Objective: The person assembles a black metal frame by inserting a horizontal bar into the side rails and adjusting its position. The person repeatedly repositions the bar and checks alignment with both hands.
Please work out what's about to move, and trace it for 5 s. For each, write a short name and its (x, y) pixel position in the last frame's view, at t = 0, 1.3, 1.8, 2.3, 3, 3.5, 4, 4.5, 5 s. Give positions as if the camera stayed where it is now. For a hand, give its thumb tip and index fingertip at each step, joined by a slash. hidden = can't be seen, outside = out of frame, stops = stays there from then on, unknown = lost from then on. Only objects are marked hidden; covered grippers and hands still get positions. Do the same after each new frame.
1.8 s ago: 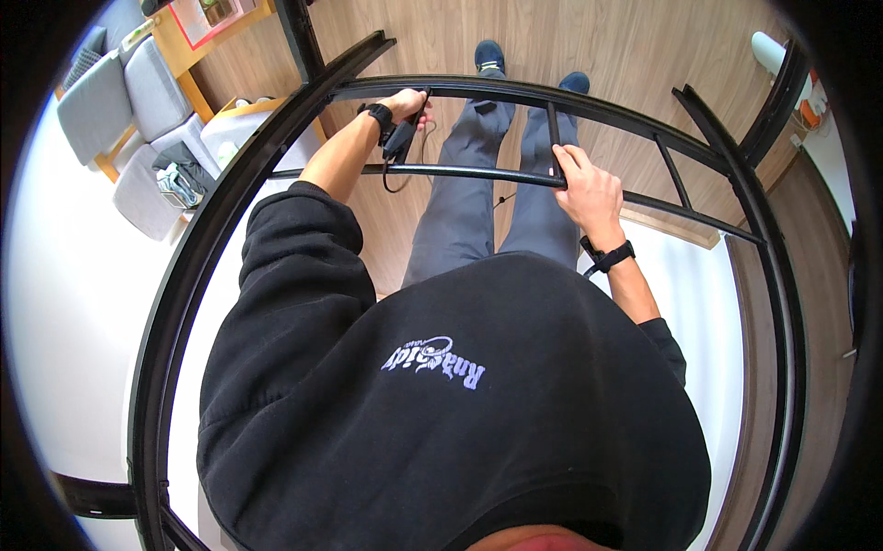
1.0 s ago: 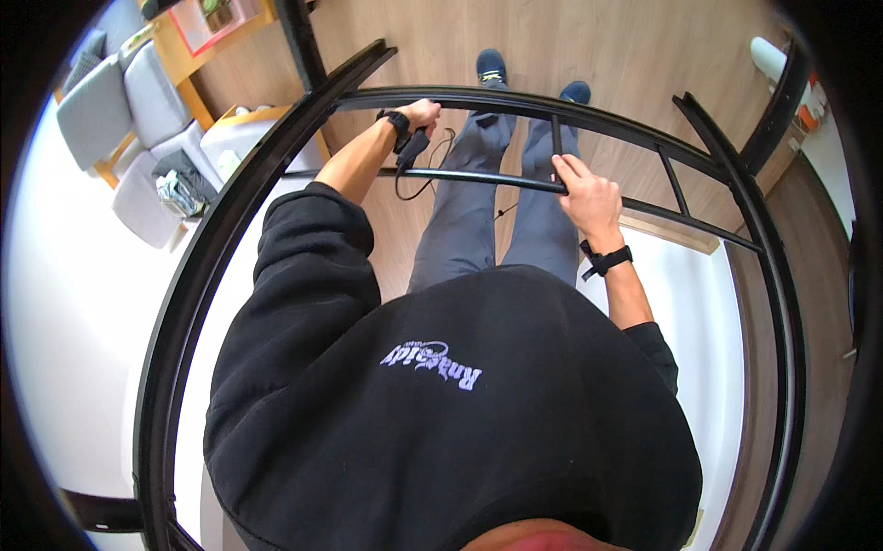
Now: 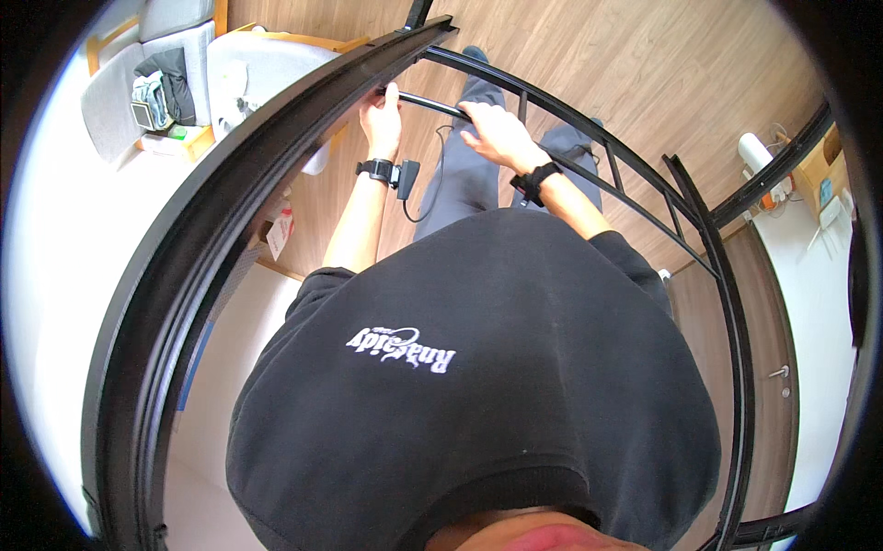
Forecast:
black metal rail with three short rungs: (566, 163) (538, 153) (534, 155) (538, 153) (541, 149) (544, 142) (547, 147) (564, 162) (584, 165)
left hand: (391, 87)/(387, 86) (400, 109)/(396, 111) (404, 118)/(414, 113) (409, 121)/(420, 119) (415, 122)/(426, 121) (418, 112)/(430, 114) (414, 114)/(425, 114) (409, 107)/(421, 106) (417, 100)/(429, 100)
right hand: (464, 132)/(466, 106) (423, 122)/(435, 119) (425, 125)/(431, 117) (428, 128)/(436, 121) (433, 128)/(442, 122) (434, 119)/(444, 115) (435, 121)/(441, 114) (470, 133)/(477, 119) (550, 158)/(561, 153)

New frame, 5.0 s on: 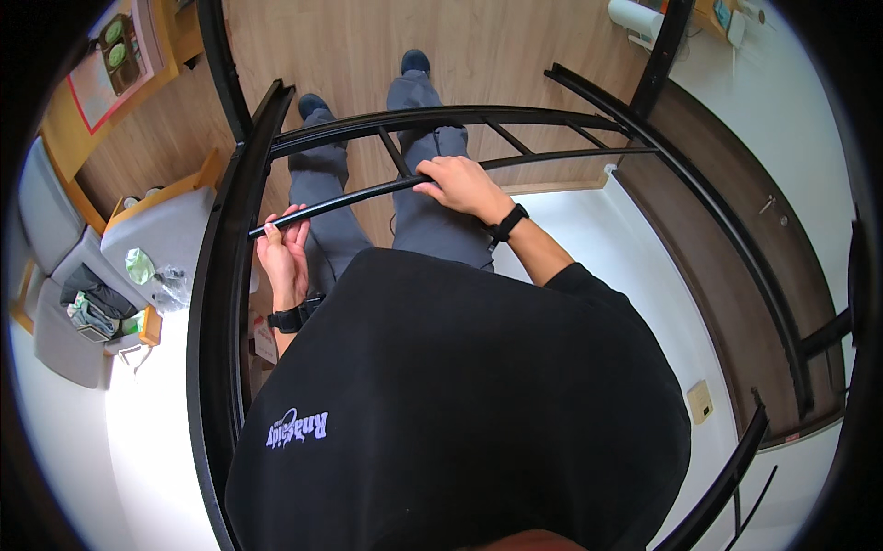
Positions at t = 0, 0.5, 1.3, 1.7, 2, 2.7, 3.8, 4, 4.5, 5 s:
black metal rail with three short rungs: (455, 171) (461, 165) (461, 160) (464, 158) (467, 159) (460, 155) (450, 143) (448, 144) (425, 159) (412, 167)
left hand: (266, 224)/(277, 213) (261, 224)/(273, 214) (264, 226)/(275, 216) (266, 226)/(276, 216) (269, 221)/(279, 212) (277, 203)/(288, 196) (277, 184)/(286, 177) (276, 182)/(286, 177) (283, 196)/(293, 190) (278, 211)/(289, 204)
right hand: (417, 189)/(425, 174) (414, 189)/(427, 178) (414, 186)/(426, 174) (415, 183)/(427, 172) (415, 185)/(427, 173) (422, 174)/(428, 162) (427, 163)/(424, 151) (426, 162)/(424, 152) (436, 167)/(440, 153) (455, 161)/(478, 154)

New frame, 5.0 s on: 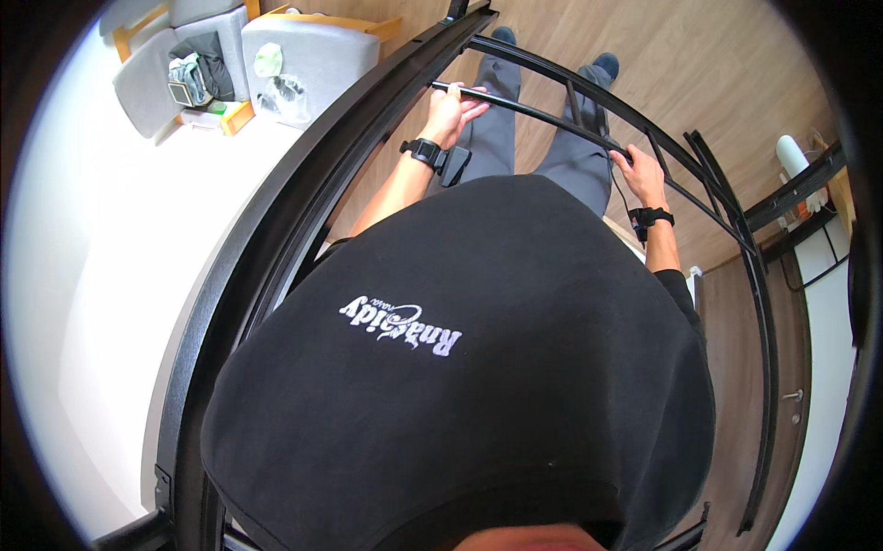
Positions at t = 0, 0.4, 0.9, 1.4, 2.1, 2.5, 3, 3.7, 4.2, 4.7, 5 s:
black metal rail with three short rungs: (579, 131) (591, 141) (620, 158) (608, 151) (602, 152) (607, 150) (609, 151) (609, 154) (605, 153) (609, 158) (604, 152)
left hand: (454, 84)/(465, 86) (449, 88)/(458, 89) (436, 83)/(445, 86) (438, 85)/(447, 88) (439, 83)/(453, 86) (443, 86)/(457, 89) (444, 86)/(458, 90) (429, 75)/(447, 76) stops
right hand: (611, 152)/(629, 161) (605, 155)/(621, 161) (622, 164)/(638, 170) (632, 168)/(654, 158) (648, 187)/(661, 182) (655, 185)/(668, 185) (656, 186)/(672, 193) (643, 184)/(662, 194) stops

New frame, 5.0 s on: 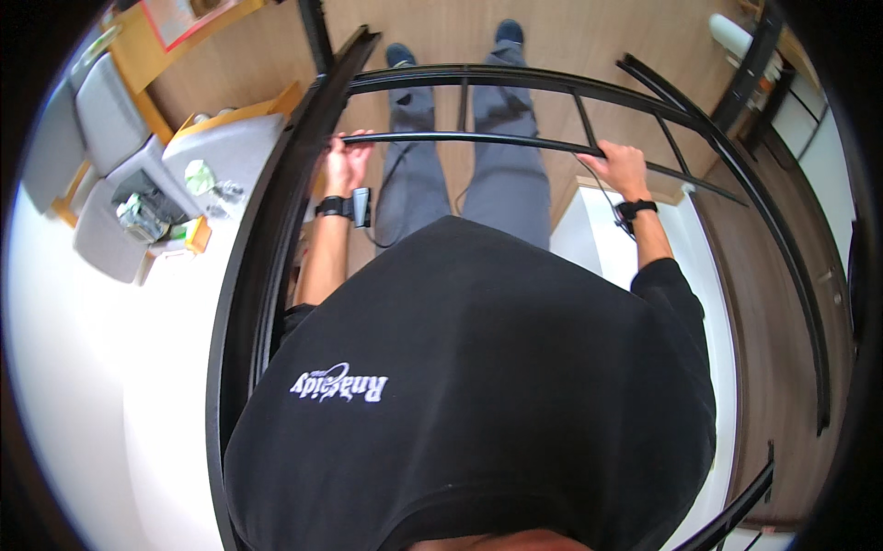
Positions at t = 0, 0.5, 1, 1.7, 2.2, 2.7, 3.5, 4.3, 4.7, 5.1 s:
left hand: (329, 139)/(345, 132) (337, 157)/(352, 148) (327, 154)/(342, 145) (326, 143)/(341, 135) (374, 137)/(392, 138) (373, 136)/(390, 136) (385, 125)/(402, 125) (379, 124)/(394, 124) (363, 125)/(380, 124) (358, 121)/(373, 120)
right hand: (580, 156)/(606, 159) (587, 159)/(612, 160) (581, 163)/(607, 163) (574, 166)/(601, 167) (575, 165)/(601, 169) (571, 166)/(598, 168) (600, 172)/(624, 174) (598, 169)/(625, 174) (589, 170)/(609, 170) (578, 175)/(602, 178)

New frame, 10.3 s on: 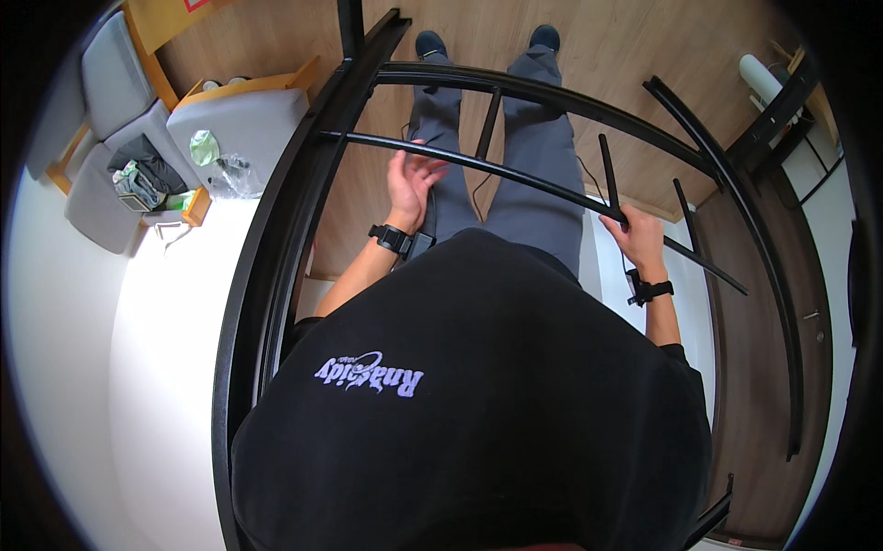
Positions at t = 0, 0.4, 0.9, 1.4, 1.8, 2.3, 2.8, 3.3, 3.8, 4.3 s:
black metal rail with three short rungs: (552, 189) (539, 196) (529, 200) (545, 174) (557, 185) (561, 177) (564, 173) (562, 169) stops
left hand: (400, 146)/(422, 139) (439, 148)/(445, 153) (444, 159)/(449, 162) (468, 149)/(475, 153) (455, 150)/(465, 153) (446, 144)/(458, 148) (451, 142)/(462, 145) (456, 143)/(463, 142) (453, 139)/(465, 143) (447, 138)/(459, 141)
right hand: (602, 218)/(620, 220) (601, 167)/(611, 172) (492, 95)/(481, 108) (540, 113)/(540, 118) (619, 204)/(620, 199) (621, 205)/(626, 179) (628, 192)/(626, 165) (620, 190)/(625, 164) (616, 185)/(621, 159) (668, 208)/(659, 191)

